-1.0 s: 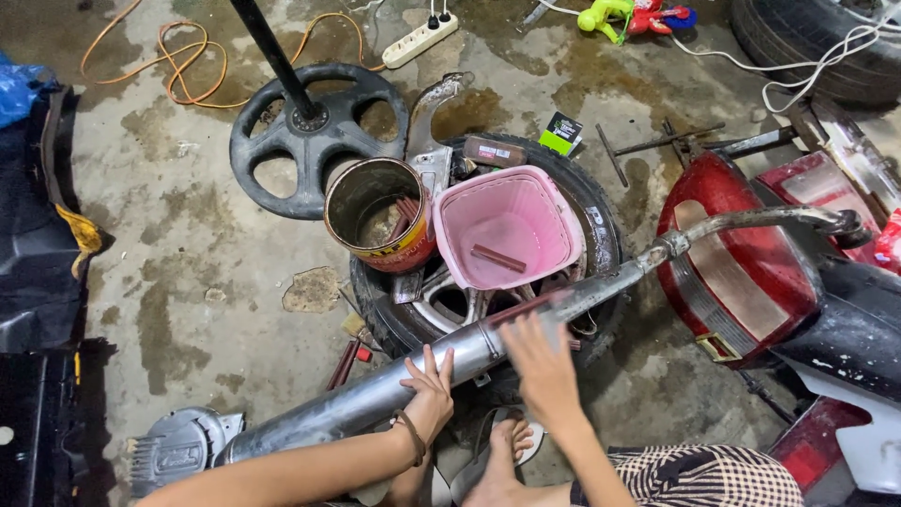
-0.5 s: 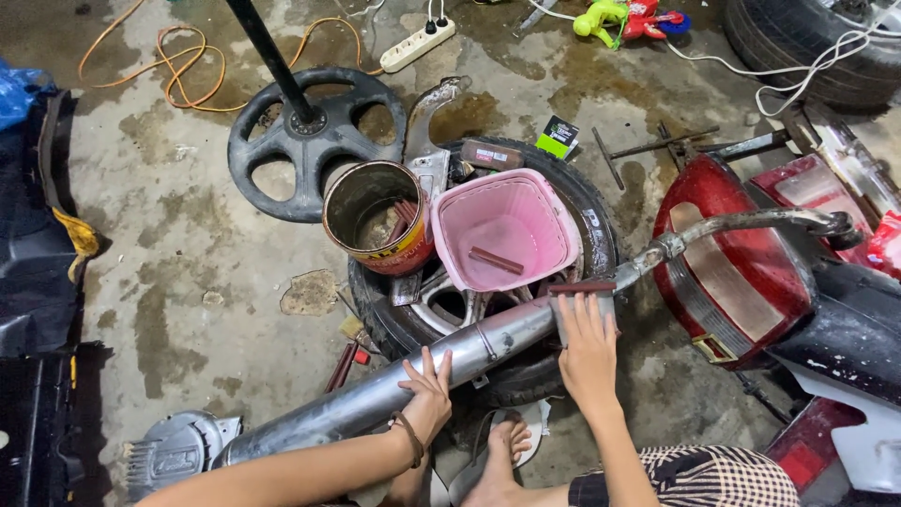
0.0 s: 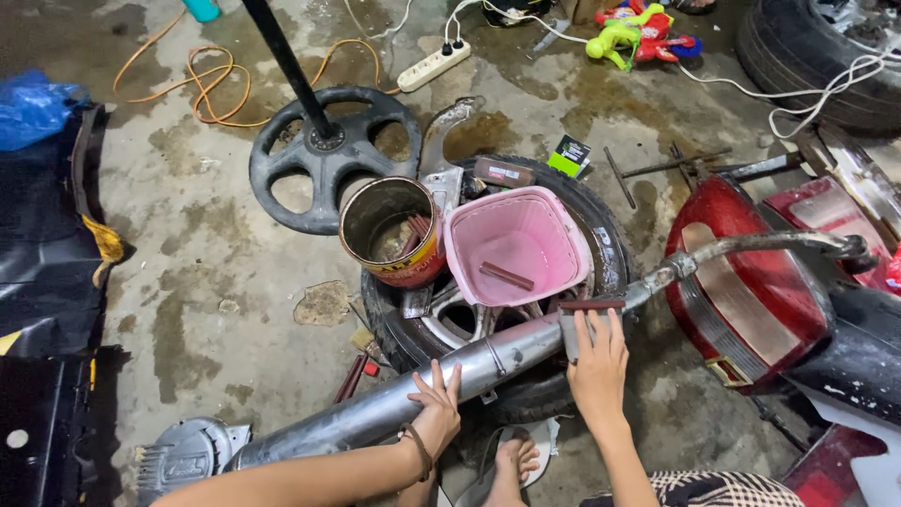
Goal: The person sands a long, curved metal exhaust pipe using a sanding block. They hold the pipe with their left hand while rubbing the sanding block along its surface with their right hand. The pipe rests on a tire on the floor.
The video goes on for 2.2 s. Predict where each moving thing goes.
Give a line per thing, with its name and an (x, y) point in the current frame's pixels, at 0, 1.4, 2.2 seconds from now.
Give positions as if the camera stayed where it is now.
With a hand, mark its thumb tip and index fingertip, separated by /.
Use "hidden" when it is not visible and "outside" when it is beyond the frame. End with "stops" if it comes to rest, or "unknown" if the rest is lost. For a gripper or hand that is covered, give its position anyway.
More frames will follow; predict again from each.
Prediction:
sanding block with gray sandpaper: (591, 320) (589, 318) (626, 295)
right hand: (585, 360)/(579, 313) (580, 359)/(571, 310) (615, 343)/(609, 286)

